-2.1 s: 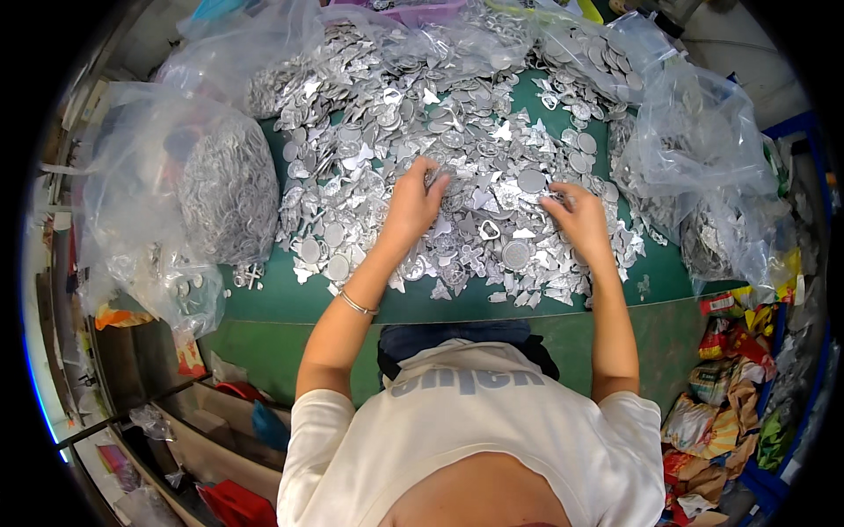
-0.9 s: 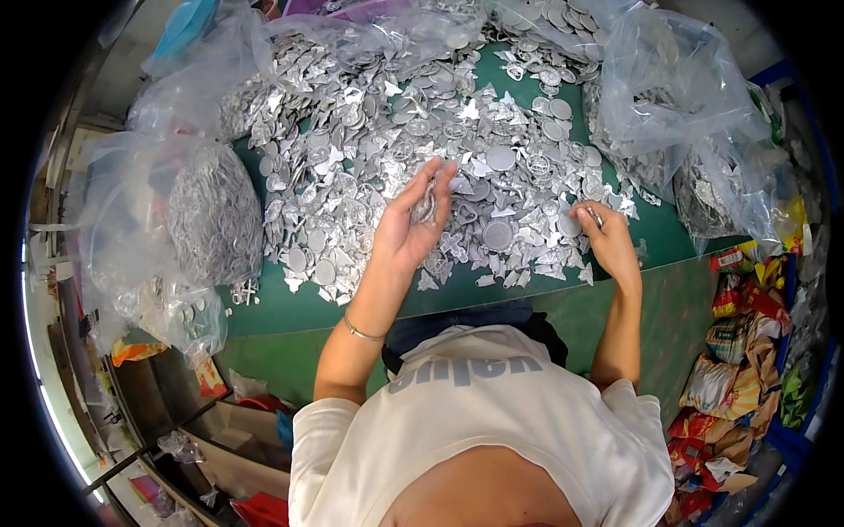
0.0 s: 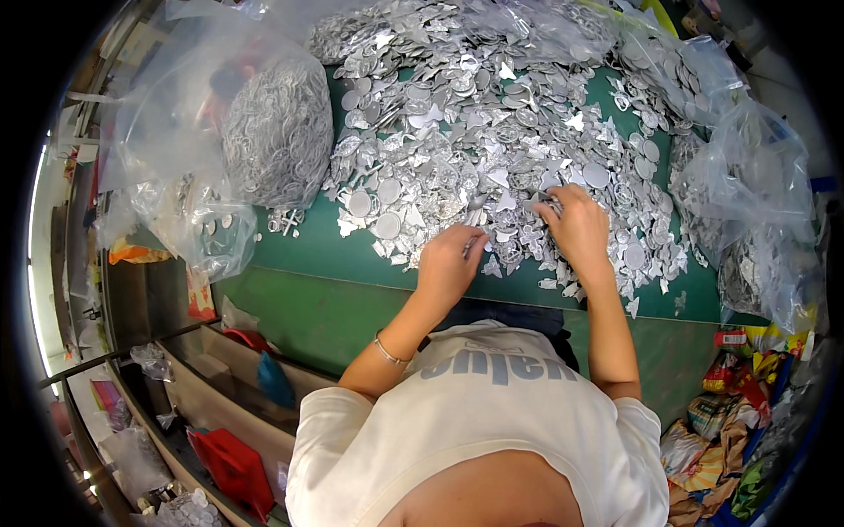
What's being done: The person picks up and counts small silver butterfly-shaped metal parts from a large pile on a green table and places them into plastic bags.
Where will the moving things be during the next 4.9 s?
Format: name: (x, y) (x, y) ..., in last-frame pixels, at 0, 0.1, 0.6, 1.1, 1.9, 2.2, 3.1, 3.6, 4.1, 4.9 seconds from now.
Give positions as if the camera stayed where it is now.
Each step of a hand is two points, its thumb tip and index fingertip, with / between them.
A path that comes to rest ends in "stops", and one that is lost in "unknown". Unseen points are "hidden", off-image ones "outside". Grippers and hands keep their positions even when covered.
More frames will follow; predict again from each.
handful of silver metal parts: (470, 248) (481, 242) hidden hidden (370, 214) (376, 226) (401, 218) (412, 225) (427, 246) (451, 280)
handful of silver metal parts: (551, 203) (554, 203) (541, 204) (507, 167) (460, 124) (481, 122) (487, 158) (491, 185) (470, 206) (512, 220)
left hand: (483, 238)/(477, 235) (498, 236)/(489, 234) (428, 237)/(431, 227) (457, 191)/(454, 166) (365, 187)/(375, 181) (383, 209)/(385, 191) (414, 214)/(406, 196) (423, 225)/(414, 207) (454, 254)/(442, 233) (453, 254)/(463, 241)
right hand: (546, 203)/(555, 199) (547, 203)/(555, 198) (525, 199)/(527, 194) (486, 166)/(489, 159) (443, 131)/(463, 127) (466, 127)/(470, 116) (451, 184)/(460, 166) (477, 173)/(475, 173) (465, 221)/(469, 198) (511, 206)/(495, 178)

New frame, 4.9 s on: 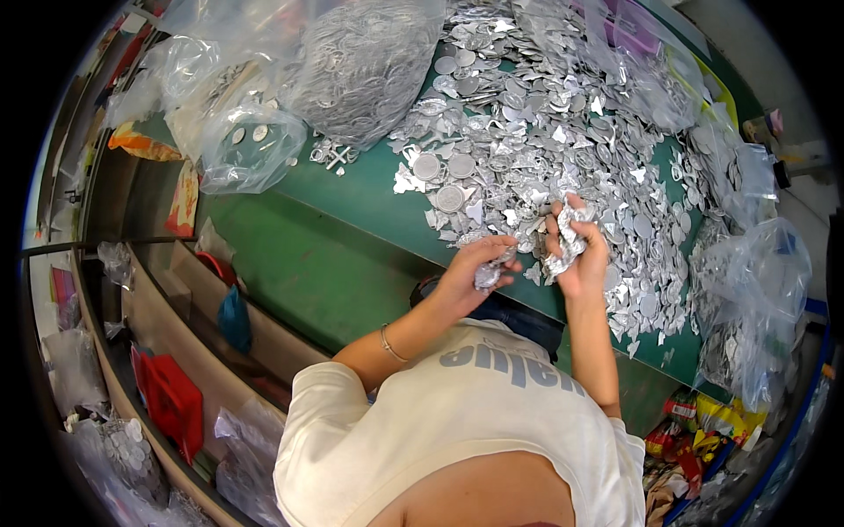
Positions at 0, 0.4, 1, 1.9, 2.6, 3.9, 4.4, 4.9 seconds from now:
round silver disc: (642, 227) (642, 227) (642, 227) (642, 227) (642, 227) (642, 227) (623, 226) (593, 238)
handful of silver metal parts: (491, 273) (548, 249) hidden hidden hidden hidden hidden hidden
small bunch of silver metal parts: hidden hidden hidden hidden hidden (660, 297) (626, 237) (646, 270)
left hand: (503, 248)/(513, 240) (547, 239)/(559, 229) (629, 256)/(649, 215) (520, 234)/(535, 214) (555, 268)/(568, 256) (560, 232)/(568, 222) (585, 221)/(602, 204) (542, 243)/(563, 237)
right hand: (575, 224)/(565, 194) (568, 237)/(570, 211) (606, 233)/(594, 217) (747, 349)/(761, 347) (601, 258)/(611, 254) (659, 302)/(657, 281) (632, 228)/(633, 228) (643, 260)/(644, 238)

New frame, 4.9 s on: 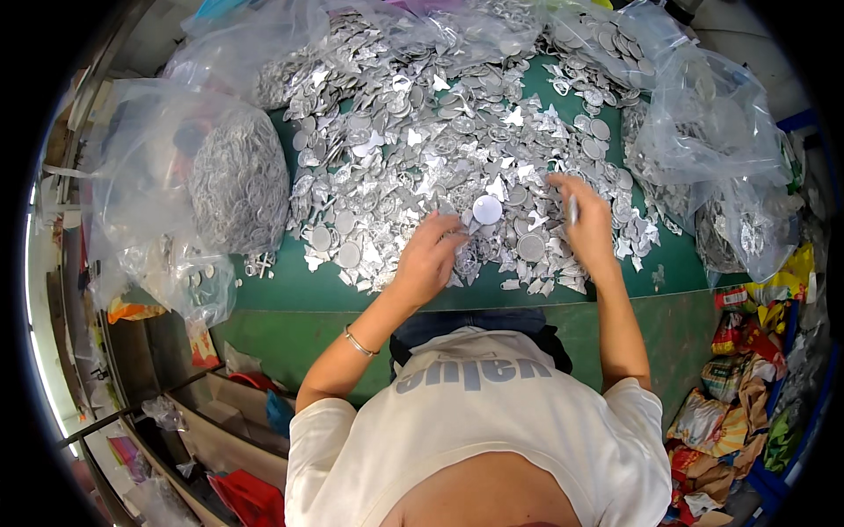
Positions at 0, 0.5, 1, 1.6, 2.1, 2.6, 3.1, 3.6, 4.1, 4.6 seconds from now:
small bunch of silver metal parts: (572, 208) (546, 239) hidden hidden (600, 172) (496, 119) (805, 184) hidden hidden hidden
right hand: (565, 200)/(550, 179) (548, 237)/(532, 211) (563, 175)/(559, 171) (553, 176)/(559, 170) (584, 128)/(584, 139) (484, 122)/(499, 120) (805, 169)/(785, 166) (771, 127)/(772, 135) (594, 248)/(602, 227) (617, 214)/(608, 209)

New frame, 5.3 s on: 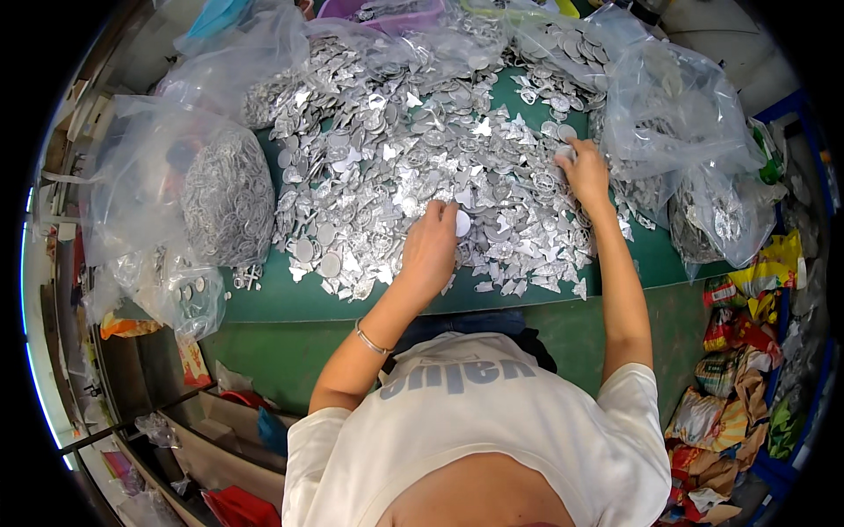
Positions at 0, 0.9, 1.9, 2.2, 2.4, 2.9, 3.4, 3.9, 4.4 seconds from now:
round silver disc: (459, 224) (437, 204) (463, 247) (465, 254) (474, 261) (476, 278) (482, 282) (470, 277) (450, 271)
round silver disc with patterned rim: hidden (415, 193) (482, 260) (477, 265) (467, 271) (474, 283) (480, 286) (470, 282) (452, 274)
oval silver metal pieces: (566, 153) (575, 180) (606, 212) (604, 231) (608, 222) (618, 213) (599, 230) (546, 157) hidden
left hand: (453, 237)/(454, 211) (428, 190)/(429, 185) (456, 220)/(492, 224) (462, 230)/(485, 227) (463, 239)/(478, 245) (475, 246)/(494, 247) (488, 257)/(506, 249) (479, 252)/(496, 245) (456, 242)/(476, 234)
right hand: (558, 156)/(568, 140) (577, 157)/(562, 162) (595, 203)/(600, 199) (594, 229)/(595, 219) (601, 217)/(607, 208) (619, 208)/(628, 211) (577, 230)/(582, 217) (537, 153)/(540, 153) (436, 30)/(426, 33)

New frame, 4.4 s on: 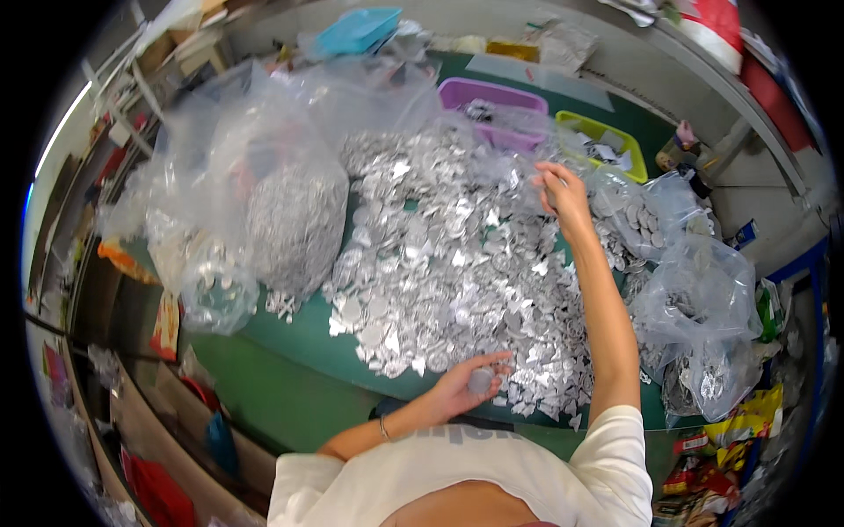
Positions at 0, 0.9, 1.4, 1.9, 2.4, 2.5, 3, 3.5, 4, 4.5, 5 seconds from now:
round silver disc: (481, 379) hidden hidden hidden (355, 349) (353, 349) (351, 357) (367, 363) (438, 360) (533, 371) (651, 412)
round silver disc with patterned rim: (480, 382) (383, 359) (374, 356) (365, 353) (356, 350) (354, 350) (351, 360) (367, 365) (436, 361) (532, 374) (649, 415)
round silver disc with patterned rim: (373, 335) (373, 335) (371, 336) (369, 337) (368, 338) (366, 336) (349, 353) (365, 359) (436, 360) (536, 371) (653, 411)
round silver disc with patterned rim: (377, 307) (377, 307) (378, 306) (379, 306) (380, 305) (380, 305) (386, 312) (394, 322) (434, 360) (539, 371) (657, 411)
round silver disc with patterned rim: (351, 311) (351, 311) (351, 311) (351, 311) (351, 311) (351, 311) (352, 310) (394, 305) (437, 359) (538, 369) (659, 408)
left hand: (493, 357)/(509, 355) (393, 348)/(386, 339) (403, 335)/(383, 316) (392, 340)/(368, 310) (373, 337)/(373, 330) (368, 335)/(371, 334) (349, 341)/(353, 333) (342, 341)/(371, 326) (401, 345)/(430, 331) (521, 393)/(528, 340) (426, 360)/(431, 343)
right hand: (546, 170)/(536, 167) (469, 300)/(462, 289) (452, 287)/(450, 270) (437, 304)/(422, 288) (392, 311)/(387, 293) (389, 315)/(386, 295) (366, 313)/(356, 290) (391, 306)/(388, 303) (427, 365)/(432, 340) (547, 355)/(538, 343) (666, 396)/(667, 387)

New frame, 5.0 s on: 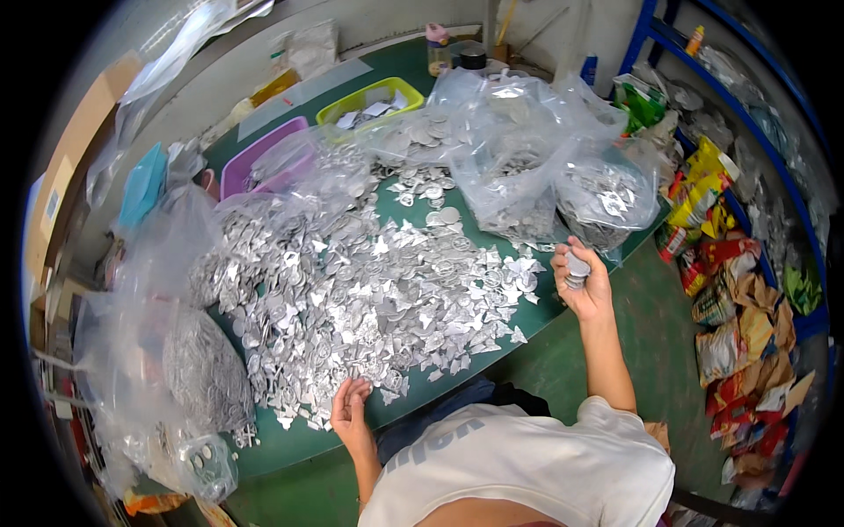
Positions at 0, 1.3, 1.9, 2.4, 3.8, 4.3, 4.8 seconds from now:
crescent-shaped silver piece: hidden hidden hidden hidden (373, 307) (391, 311) (382, 296)
left hand: (356, 393)/(350, 378) (354, 361)/(342, 341) (408, 279)/(396, 255) (382, 255)/(377, 254) (370, 304)/(376, 289) (387, 311)/(392, 293) (372, 290)/(378, 282)
right hand: (575, 247)/(571, 238) (424, 272)/(430, 245) (459, 219)/(452, 206) (433, 231)/(429, 228) (417, 259)/(413, 248) (416, 237)/(417, 236) (401, 256)/(399, 253)

